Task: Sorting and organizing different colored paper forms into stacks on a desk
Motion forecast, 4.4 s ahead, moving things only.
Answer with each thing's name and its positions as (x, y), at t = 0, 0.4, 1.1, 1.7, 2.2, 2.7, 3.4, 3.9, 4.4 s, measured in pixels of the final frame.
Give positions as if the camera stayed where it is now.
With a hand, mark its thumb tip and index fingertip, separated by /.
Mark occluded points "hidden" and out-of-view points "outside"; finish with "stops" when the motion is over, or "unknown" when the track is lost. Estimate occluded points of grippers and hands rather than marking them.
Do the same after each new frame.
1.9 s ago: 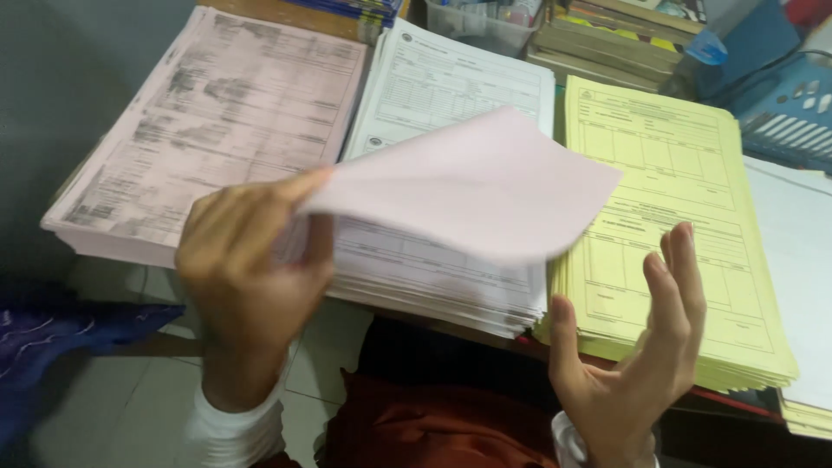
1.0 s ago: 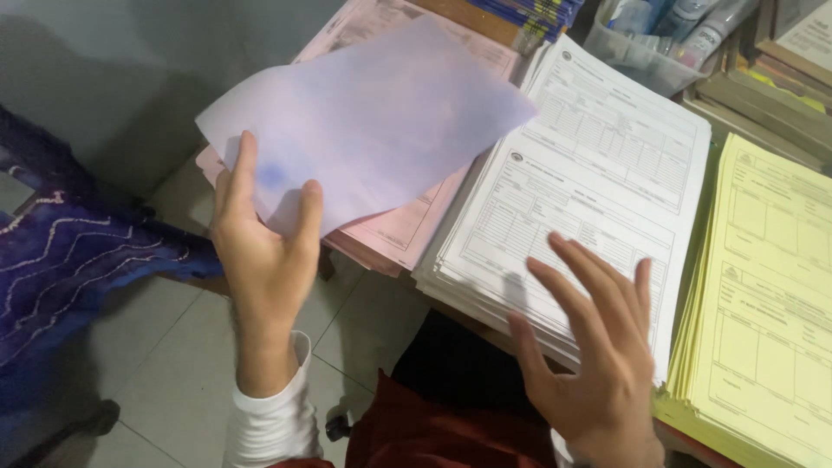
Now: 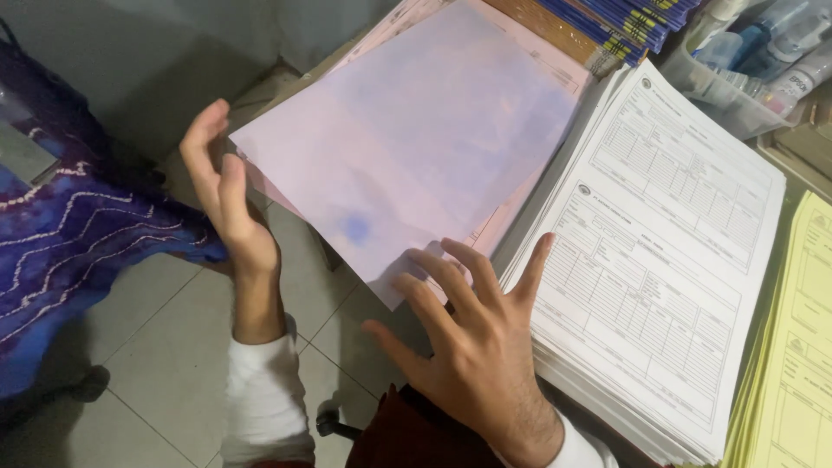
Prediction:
pink sheet with blue spot: (410, 146) (416, 158) (415, 148) (415, 131) (404, 119) (389, 109) stops
left hand: (233, 158)/(218, 110) (261, 153)/(224, 112) (272, 171)/(284, 154) (290, 175)/(271, 130) (310, 171)/(280, 130) (692, 465)/(695, 433) outside outside outside
right hand: (367, 315)/(397, 283) (383, 300)/(406, 271) (426, 298)/(414, 280) (425, 278)/(442, 260) (618, 423)/(618, 410) outside outside outside outside

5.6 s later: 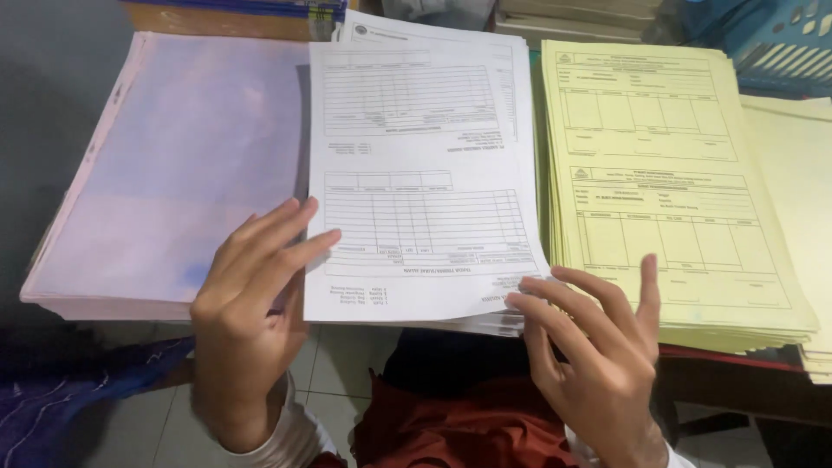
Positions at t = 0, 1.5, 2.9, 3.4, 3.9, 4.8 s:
white printed form: (419, 182) (426, 213) (421, 179) (409, 156) (403, 153) (408, 160)
left hand: (320, 260)/(332, 236) (370, 298)/(376, 313) (337, 344)/(329, 215) (355, 300)/(332, 227) (365, 291)/(323, 211) (481, 318)/(454, 282)
right hand: (528, 300)/(510, 305) (522, 248)/(528, 202) (430, 265)/(419, 266) (455, 330)/(473, 237) (465, 313)/(477, 252) (421, 276)/(425, 200)

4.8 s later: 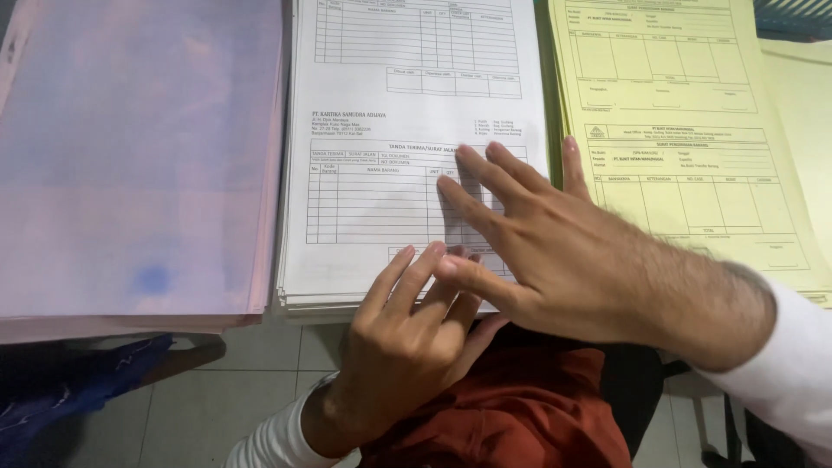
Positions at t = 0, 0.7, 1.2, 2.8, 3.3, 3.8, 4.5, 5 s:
white printed form: (413, 130) (438, 136) stops
yellow printed form: (801, 143) (801, 143) (801, 143) outside outside outside outside outside
left hand: (509, 308)/(474, 269) (509, 315)/(465, 280) (540, 290)/(475, 284) (715, 351)/(670, 269) (724, 355)/(666, 278) (704, 349)/(652, 284) (641, 271)/(694, 270) (744, 334)/(732, 346)
right hand: (443, 269)/(435, 176) (384, 110)/(405, 73) unknown

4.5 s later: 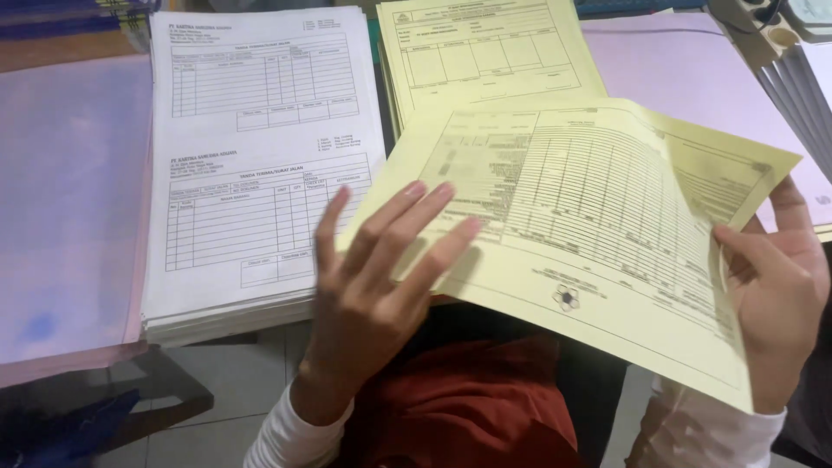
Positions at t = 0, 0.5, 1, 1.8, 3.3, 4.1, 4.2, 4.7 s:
yellow printed form: (572, 221) (460, 160) (535, 167) (511, 130) (510, 132) (509, 129) (499, 129) (499, 129)
pink sheet with bluish shading: (689, 91) (689, 91) (689, 91) (689, 91) (689, 91) (689, 91) (689, 91) (714, 120)
left hand: (450, 238)/(468, 228) (485, 271)/(483, 284) (430, 302)/(417, 190) (476, 41)/outside (521, 118)/(528, 58) (495, 226)/(531, 134) stops
right hand: (717, 233)/(756, 167) (574, 293)/(614, 289) (645, 197)/(657, 187) (670, 236)/(643, 166) (591, 243)/(627, 200) (547, 249)/(566, 242) (612, 234)/(622, 241) (673, 220)/(689, 194)

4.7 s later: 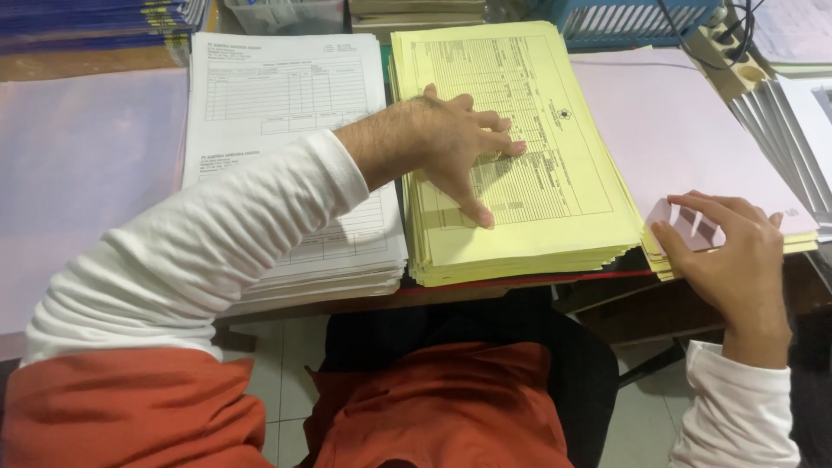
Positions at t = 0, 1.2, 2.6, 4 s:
pink sheet with bluish shading: (686, 143) (670, 145) (670, 125) (56, 231)
left hand: (488, 231)/(525, 152) (516, 209)/(512, 161) (496, 293)/(499, 247) outside
right hand: (655, 232)/(669, 209) (705, 228)/(711, 223) (788, 207)/(804, 209) (203, 270)/(145, 270)

